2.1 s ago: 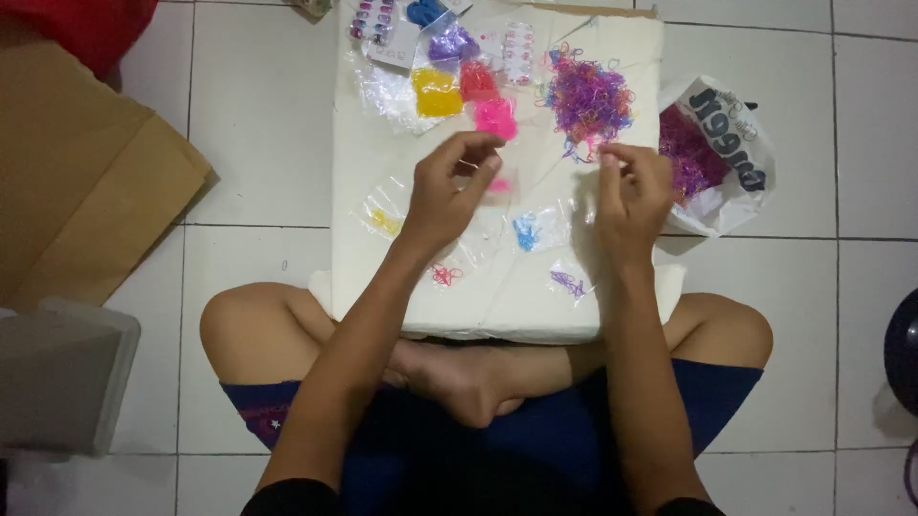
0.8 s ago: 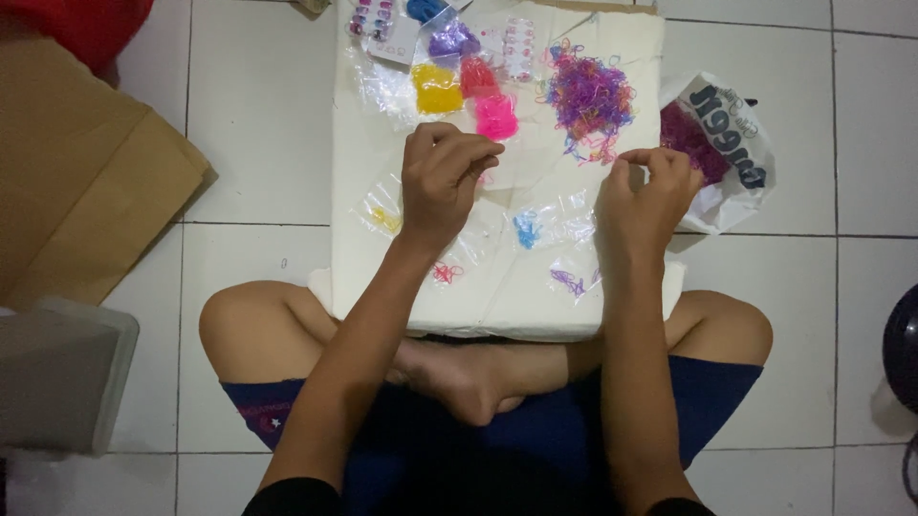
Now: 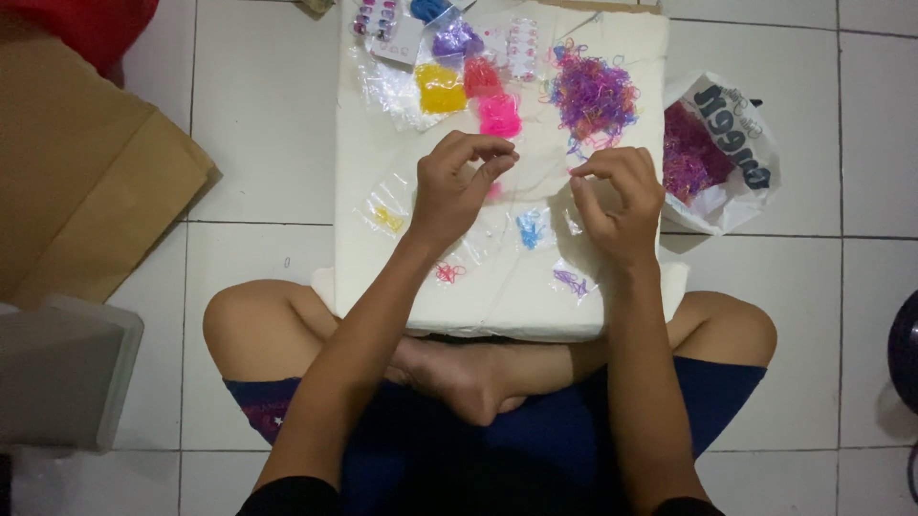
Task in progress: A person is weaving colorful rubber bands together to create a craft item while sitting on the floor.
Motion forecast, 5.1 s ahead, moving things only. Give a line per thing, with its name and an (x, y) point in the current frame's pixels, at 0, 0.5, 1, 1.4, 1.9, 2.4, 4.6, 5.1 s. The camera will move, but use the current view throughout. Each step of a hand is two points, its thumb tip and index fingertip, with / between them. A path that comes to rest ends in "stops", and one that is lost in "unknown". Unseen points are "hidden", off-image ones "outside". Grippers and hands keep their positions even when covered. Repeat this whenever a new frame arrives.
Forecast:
small clear bag with a few pink bands: (511, 183) (510, 185) (516, 191) (518, 189) (525, 194) (524, 187) (504, 164) (504, 164)
left hand: (512, 159)/(513, 152) (508, 155)/(508, 145) (518, 173)/(518, 163) (514, 168)/(514, 154) (523, 182)/(518, 138) (523, 202)/(523, 148) unknown
right hand: (576, 170)/(571, 173) (579, 170)/(574, 170) (559, 180)/(558, 181) (569, 187)/(558, 176) (542, 201)/(540, 194) (551, 195)/(531, 193) (585, 151)/(589, 141) (585, 158)/(593, 140)

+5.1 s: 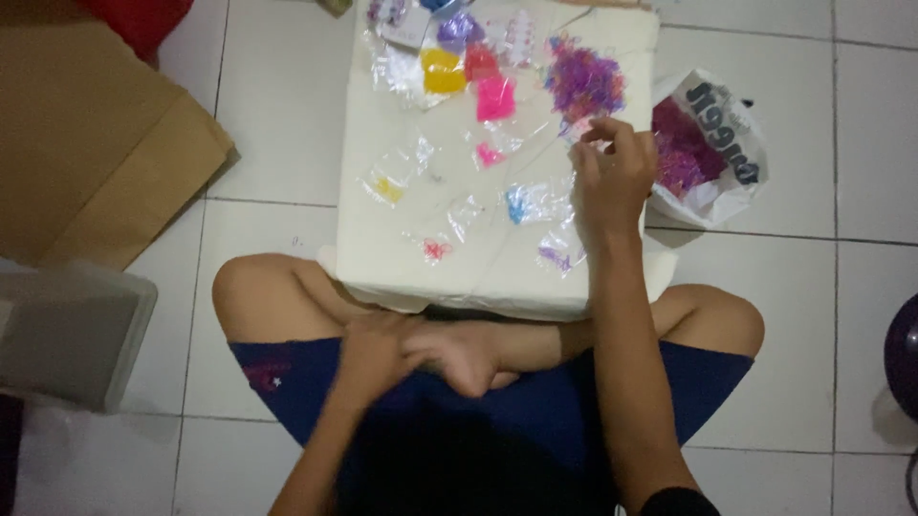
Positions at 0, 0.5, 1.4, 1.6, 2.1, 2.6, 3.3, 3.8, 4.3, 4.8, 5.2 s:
small clear bag with a few pink bands: (502, 149) (502, 149) (502, 149) (502, 149) (502, 149) (488, 154) (524, 178) (528, 179) (525, 183) (522, 188) (564, 168)
left hand: (437, 364)/(427, 323) (392, 335)/(387, 329) (360, 330)/(342, 312) (395, 282)/(383, 267) (497, 151)/(478, 116) (486, 157)/(480, 138) (505, 175)/(488, 149) (516, 187)/(498, 153) (519, 198)/(496, 153) (525, 204)/(505, 159) (531, 199)/(512, 153)
right hand: (582, 145)/(589, 126) (575, 145)/(581, 130) (573, 152)/(578, 129) (572, 139)/(577, 127) (576, 140)/(581, 127) (570, 136)/(578, 121) (565, 158)/(585, 140) (560, 157)/(577, 155) (545, 176)/(549, 171) (539, 182)/(541, 180) (583, 155)/(587, 168)

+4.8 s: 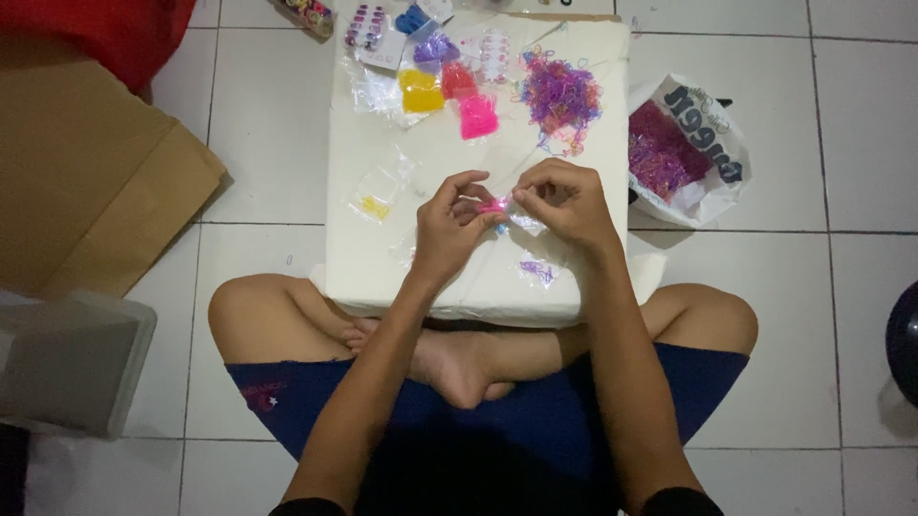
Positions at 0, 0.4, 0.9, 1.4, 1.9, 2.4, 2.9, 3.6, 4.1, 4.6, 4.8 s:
small clear bag with a few pink bands: (503, 204) (543, 182) (527, 185) (494, 180) (464, 189) (455, 175) stops
small clear bag with a few red bands: (431, 254) (431, 254) (431, 254) (431, 254) (431, 254) (431, 254) (431, 254) (401, 254) (451, 236) (451, 247) (451, 247)
left hand: (507, 219)/(485, 177) (512, 214)/(490, 171) (516, 213)/(501, 173) (473, 175)/(464, 151) (438, 171)/(454, 154) (433, 266)/(407, 230) (382, 249)/(376, 235) (405, 267)/(384, 248) (449, 240)/(434, 204) (474, 207)/(461, 144) (486, 206)/(478, 161)
right hand: (519, 197)/(521, 194) (559, 168)/(565, 181) (545, 170)/(563, 152) (582, 157)/(576, 149) (559, 157)/(567, 144) (562, 154)/(563, 155) (566, 154)/(563, 152) (566, 155)/(561, 154) (563, 160)/(559, 159) (549, 160)/(544, 162) (532, 172)/(531, 175)

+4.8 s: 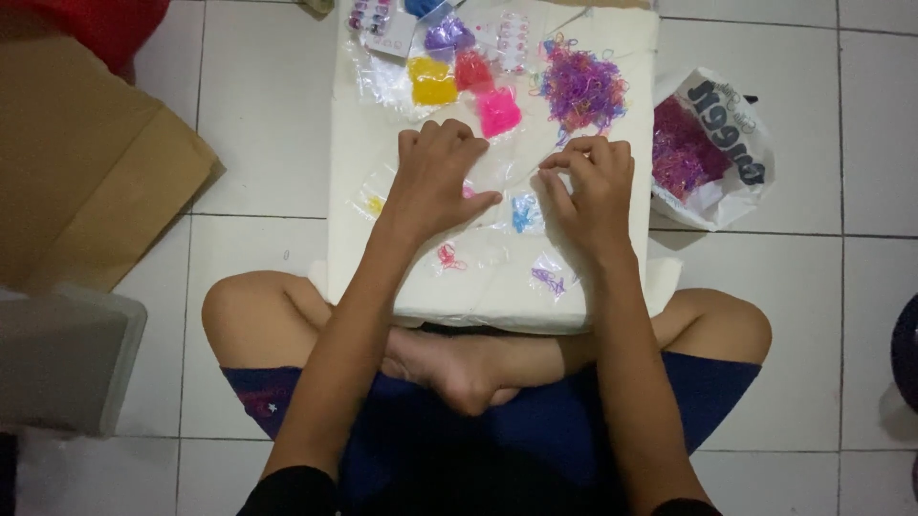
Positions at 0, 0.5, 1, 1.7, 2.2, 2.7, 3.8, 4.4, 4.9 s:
small clear bag with a few pink bands: (482, 182) (487, 185) (476, 169) (493, 154) stops
left hand: (493, 197)/(487, 148) (502, 202)/(500, 159) (500, 188)/(489, 138) (506, 184)/(489, 124) (524, 269)/(519, 237) (567, 279)/(559, 248) (541, 259)/(524, 227) (541, 259)/(523, 229) (551, 266)/(535, 236)
right hand: (546, 164)/(544, 166) (539, 164)/(540, 165) (602, 145)/(590, 143) (584, 161)/(583, 153) (591, 152)/(584, 157) (624, 168)/(621, 166) (602, 242)/(611, 237) (609, 243)/(619, 246) (607, 243)/(619, 247)

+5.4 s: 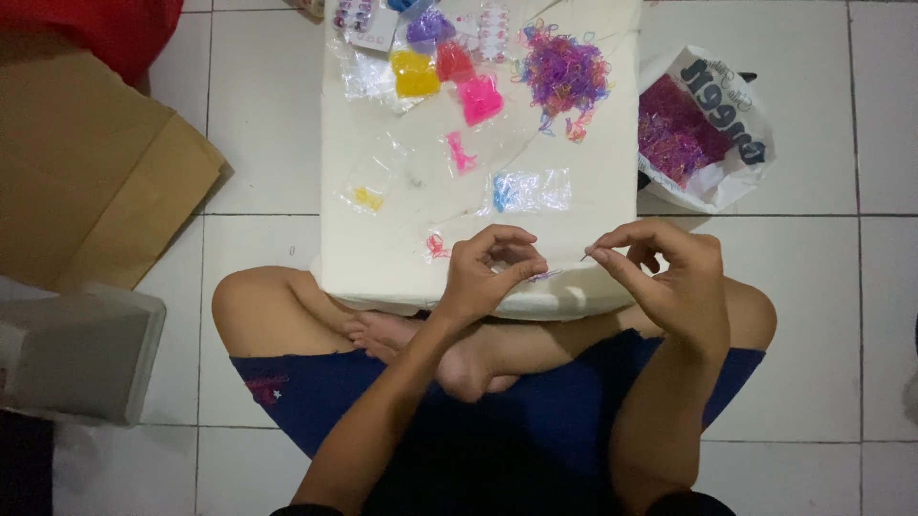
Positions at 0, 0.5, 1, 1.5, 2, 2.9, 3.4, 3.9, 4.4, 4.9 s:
small clear bag with a few purple bands: (555, 261) (555, 262) (553, 255) (560, 262) (542, 258) (530, 258) stops
single yellow rubber band: hidden hidden hidden hidden hidden hidden (576, 144) (579, 142) (588, 164) (598, 158)
left hand: (546, 268)/(535, 241) (548, 271)/(541, 244) (544, 265)/(537, 238) (553, 277)/(550, 239) (533, 262)/(526, 237) (455, 232)/(437, 211) (467, 231)/(449, 202) stops
right hand: (596, 245)/(604, 240) (595, 248)/(605, 241) (582, 265)/(584, 249) (593, 238)/(591, 235) (587, 150)/(589, 132) (576, 147)/(575, 139) (579, 153)/(581, 144) (591, 151)/(584, 141) (594, 163)/(587, 157) (601, 166)/(599, 147)

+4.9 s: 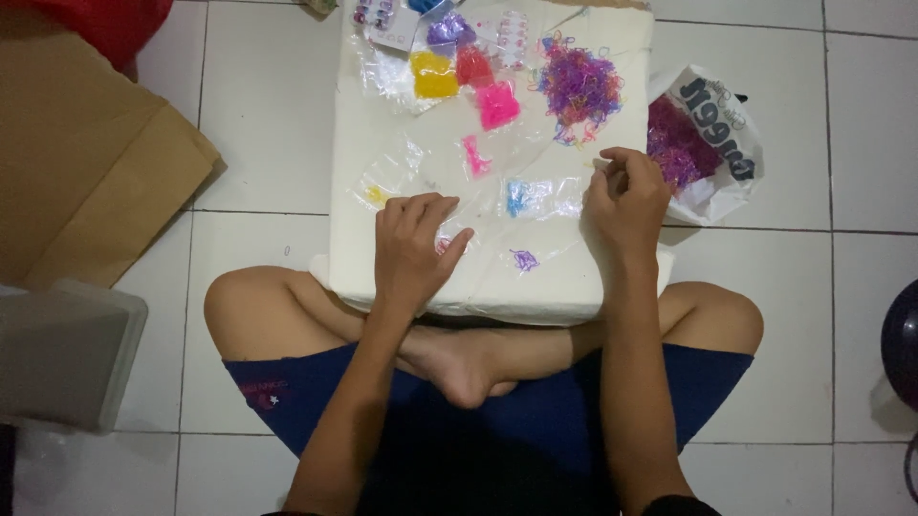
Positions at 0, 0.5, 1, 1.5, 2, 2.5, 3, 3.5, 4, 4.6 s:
small clear bag with a few yellow bands: (383, 183) (383, 183) (383, 183) (383, 183) (383, 183) (383, 183) (383, 183) (387, 208) (457, 227) (459, 226)
left hand: (473, 229)/(458, 200) (474, 229)/(458, 200) (472, 229)/(458, 200) (469, 230)/(455, 205) (468, 229)/(455, 204) (450, 219)/(445, 200) (432, 206)/(417, 187) (417, 193)/(399, 189) (456, 219)/(436, 197) (460, 224)/(443, 204)
right hand: (601, 171)/(600, 152) (601, 176)/(589, 169) (602, 168)/(603, 158) (609, 166)/(608, 159) (594, 171)/(596, 162) (601, 164)/(592, 167) (598, 164)/(590, 167) (599, 167)/(591, 170) (563, 187)/(562, 190) (497, 210)/(487, 207)

